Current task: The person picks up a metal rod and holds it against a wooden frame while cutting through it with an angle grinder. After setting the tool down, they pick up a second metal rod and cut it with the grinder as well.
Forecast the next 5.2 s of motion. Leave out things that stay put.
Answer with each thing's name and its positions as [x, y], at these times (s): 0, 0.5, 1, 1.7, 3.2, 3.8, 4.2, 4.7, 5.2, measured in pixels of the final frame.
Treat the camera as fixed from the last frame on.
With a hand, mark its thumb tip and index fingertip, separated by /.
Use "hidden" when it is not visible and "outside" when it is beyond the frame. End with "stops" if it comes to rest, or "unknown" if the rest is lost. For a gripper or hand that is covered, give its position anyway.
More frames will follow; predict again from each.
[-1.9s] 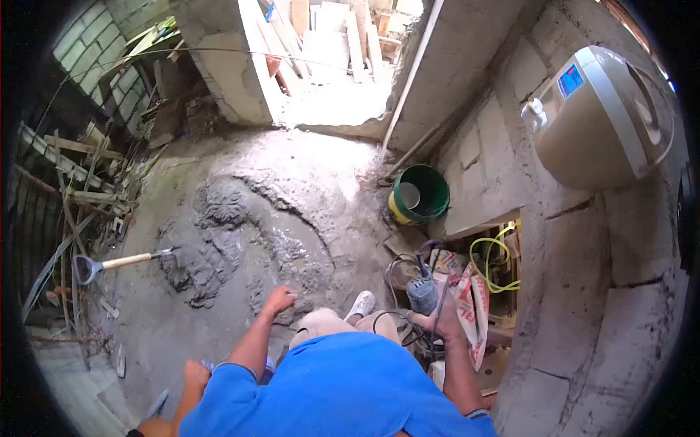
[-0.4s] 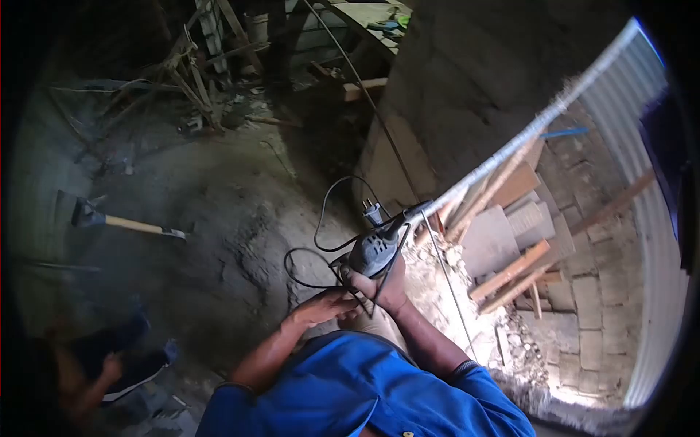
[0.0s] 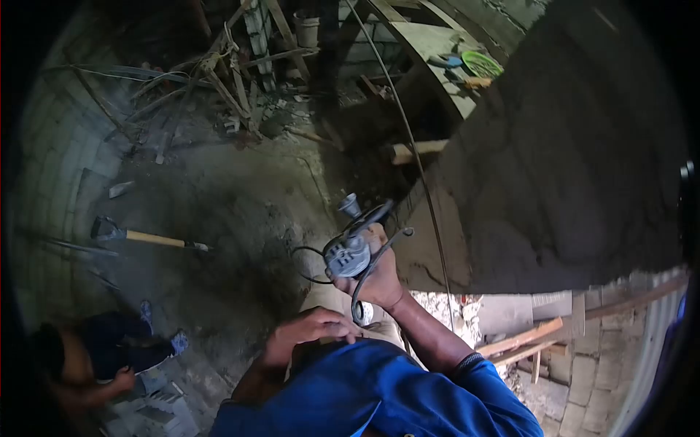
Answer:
gray angle grinder: [348, 258] [291, 140] [262, 97] [270, 48] [418, 25] [429, 30] stops
left hand: [341, 325]/[353, 329] [296, 141]/[302, 139] [278, 81]/[284, 91] [272, 38]/[282, 50] [421, 25]/[416, 26] [428, 32]/[422, 28] [386, 44]/[389, 41] [280, 58]/[281, 60] [227, 46]/[222, 45]
right hand: [333, 273]/[349, 242] [295, 143]/[292, 114] [279, 65]/[277, 58] [325, 68]/[324, 73] [351, 108]/[352, 120] [354, 118]/[356, 126] [359, 98]/[359, 105] [292, 39]/[294, 42] [257, 34]/[258, 38]

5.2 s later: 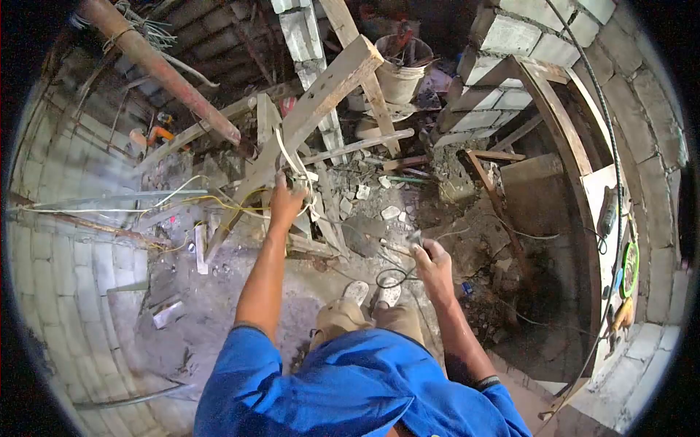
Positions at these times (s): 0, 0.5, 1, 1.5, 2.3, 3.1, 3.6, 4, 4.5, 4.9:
white extension cord socket: [304, 180] [311, 180] [313, 191] [315, 186] [318, 190] [321, 183] [323, 188] [326, 184] [336, 189] [323, 166]
left hand: [301, 189]/[284, 178] [313, 181]/[305, 178] [312, 185]/[310, 185] [314, 180]/[311, 182] [317, 184]/[317, 185] [319, 178]/[318, 179] [322, 184]/[323, 184] [320, 182]/[322, 185] [339, 187]/[332, 185] [336, 177]/[323, 172]
right hand: [416, 248]/[415, 249] [368, 221]/[371, 232] [312, 207]/[314, 211] [310, 201]/[315, 204] [311, 201]/[319, 208] [317, 202]/[323, 203] [317, 202]/[323, 206] [322, 200]/[327, 203] [321, 212]/[329, 207] [321, 229]/[326, 225]

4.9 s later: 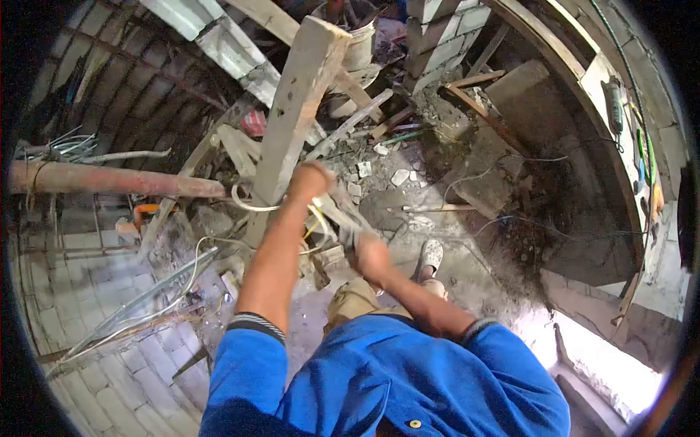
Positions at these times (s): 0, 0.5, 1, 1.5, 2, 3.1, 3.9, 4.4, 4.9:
long steel rebar rod: [637, 93] [637, 93] [637, 93] [637, 93] [637, 93] [637, 93] [637, 93] [637, 93] [636, 151]
white extension cord socket: [324, 175] [329, 173] [327, 175] [332, 179] [355, 191] hidden hidden [380, 202] [380, 202]
left hand: [344, 182]/[327, 180] [340, 171]/[320, 189] [338, 172]/[322, 187] [339, 181]/[327, 184] [356, 193]/[346, 178] [654, 154]/[656, 124] unknown
right hand: [354, 242]/[357, 235] [337, 212]/[346, 214] [318, 203]/[329, 215] [329, 209]/[334, 211] [477, 257]/[476, 255] [628, 292]/[626, 284] [573, 293]/[569, 298] [569, 286]/[565, 289] [592, 276]/[587, 275]

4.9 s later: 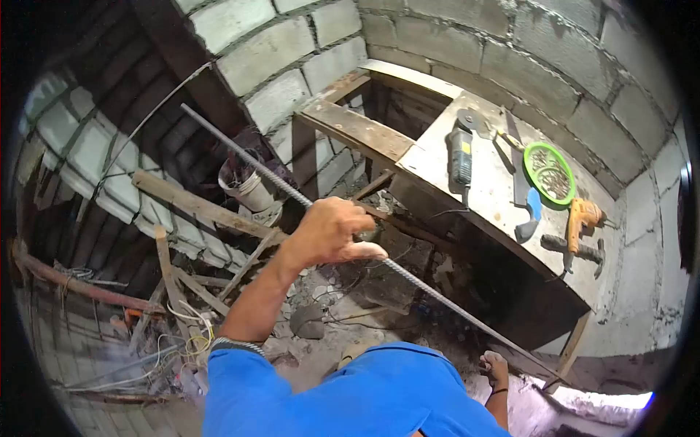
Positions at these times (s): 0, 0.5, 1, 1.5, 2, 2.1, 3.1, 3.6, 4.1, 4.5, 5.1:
gray angle grinder: [462, 152] [462, 152] [462, 152] [462, 152] [462, 152] [462, 152] [461, 150] [471, 155] [453, 191] [433, 208] [381, 284]
long steel rebar rod: [355, 238] [418, 290] [438, 287] [419, 259] [458, 299] [454, 298] [368, 273] [364, 292] [471, 302] stops
left hand: [378, 260]/[368, 227] [382, 271]/[369, 240] [397, 260]/[377, 238] [408, 274]/[395, 252] [411, 270]/[398, 252] [409, 270]/[396, 252] [418, 246]/[406, 237] [419, 251]/[410, 240] [363, 308]/[362, 291] [400, 240]/[415, 238] [391, 275]/[397, 275]
right hand: [488, 354]/[485, 353] [505, 362]/[493, 354] [557, 357]/[551, 355] [560, 356]/[551, 358] [558, 366]/[544, 364] [556, 366]/[541, 372] [459, 161]/[480, 160] [465, 164]/[466, 165] [449, 242]/[474, 210] [435, 261]/[453, 229] [496, 397]/[494, 384]

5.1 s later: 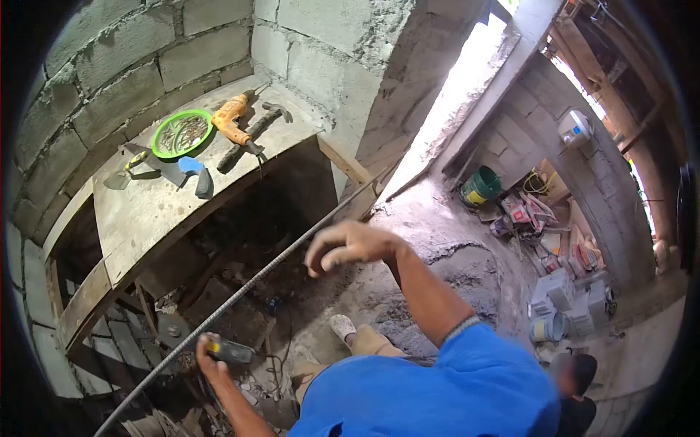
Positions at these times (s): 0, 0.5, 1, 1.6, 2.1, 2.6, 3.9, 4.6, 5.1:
gray angle grinder: [217, 347] [323, 313] [385, 247] [412, 219] [423, 220] [432, 218] [422, 191] [409, 186] [407, 182]
long steel rebar rod: [255, 280] [255, 280] [255, 280] [255, 280] [255, 280] [255, 280] [257, 243] [259, 250] [267, 251]
left hand: [203, 338]/[206, 332] [339, 318]/[331, 303] [406, 280]/[379, 265] [437, 248]/[429, 243] [445, 251]/[426, 237] [463, 248]/[453, 229] [303, 229]/[287, 237] [294, 237]/[277, 245] [298, 235]/[279, 248]
right hand: [315, 275]/[305, 271] [337, 334]/[329, 323] [397, 253]/[387, 255] [434, 206]/[407, 214] [444, 209]/[419, 213] [420, 219]/[415, 221] [417, 187]/[417, 186] [399, 182]/[401, 180] [397, 181]/[401, 177]

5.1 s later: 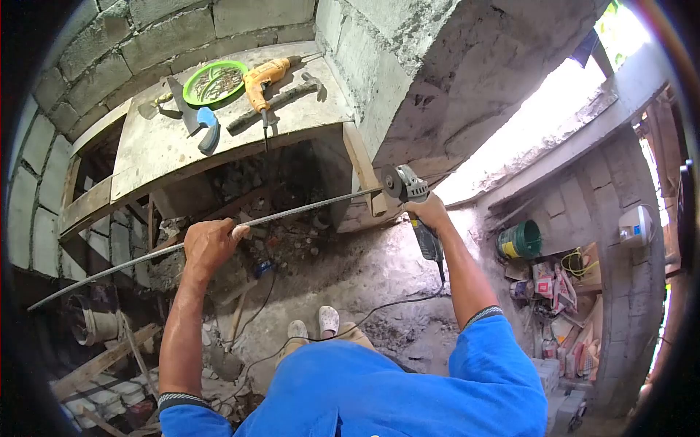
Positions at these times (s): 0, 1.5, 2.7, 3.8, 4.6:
gray angle grinder: [419, 213] [417, 212] [432, 240] [408, 221] [405, 222]
long steel rebar rod: [254, 223] [244, 225] [254, 225] [229, 241] [218, 247]
left hand: [246, 230]/[226, 234] [244, 231]/[224, 237] [224, 239]/[200, 243] [223, 246]/[203, 252] [221, 246]/[204, 252]
right hand: [405, 208]/[415, 204] [405, 207]/[410, 208] [421, 235]/[427, 228] [394, 219]/[405, 211] [393, 222]/[397, 215]

